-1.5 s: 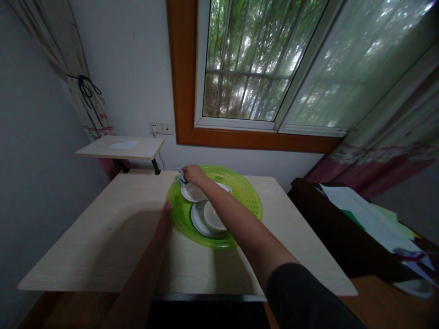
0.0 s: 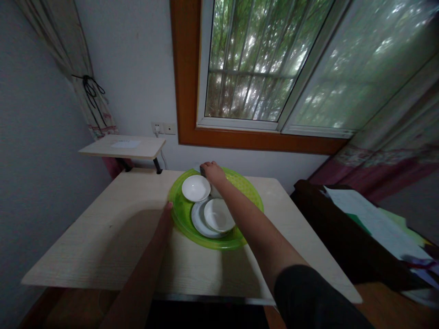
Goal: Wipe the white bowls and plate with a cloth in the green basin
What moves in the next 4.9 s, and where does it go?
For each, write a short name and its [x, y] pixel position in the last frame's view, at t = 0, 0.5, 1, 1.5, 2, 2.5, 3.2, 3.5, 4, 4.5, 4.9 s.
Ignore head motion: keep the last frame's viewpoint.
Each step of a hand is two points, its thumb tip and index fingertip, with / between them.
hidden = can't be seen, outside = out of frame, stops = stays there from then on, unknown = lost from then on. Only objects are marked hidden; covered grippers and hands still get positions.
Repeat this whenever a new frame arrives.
small gray cloth: [202, 170] [230, 175] [254, 196] [251, 196] [239, 182] [254, 197] [254, 202] [247, 189] [257, 218] [248, 192] [253, 200]
right hand: [205, 170]/[202, 167] [233, 174]/[231, 173] [256, 195]/[254, 192] [254, 195]/[252, 190] [242, 182]/[239, 177] [257, 196]/[255, 193] [255, 198]/[255, 196] [250, 186]/[249, 184] [259, 213]/[262, 214] [250, 187]/[250, 188] [255, 195]/[255, 196]

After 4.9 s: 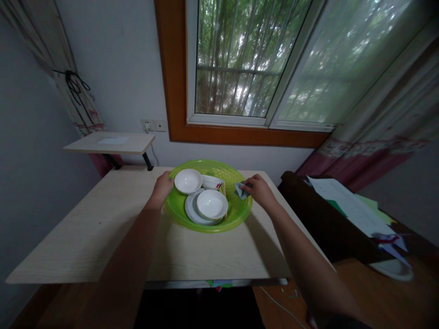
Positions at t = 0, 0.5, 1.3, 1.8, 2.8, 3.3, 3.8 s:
small gray cloth: [241, 190] [244, 204] [242, 189] [245, 197] [245, 204] [239, 185] [241, 192]
right hand: [242, 186]/[243, 186] [244, 198]/[247, 199] [242, 184]/[246, 185] [244, 192]/[248, 193] [246, 198]/[248, 198] [241, 182]/[243, 182] [243, 186]/[247, 190]

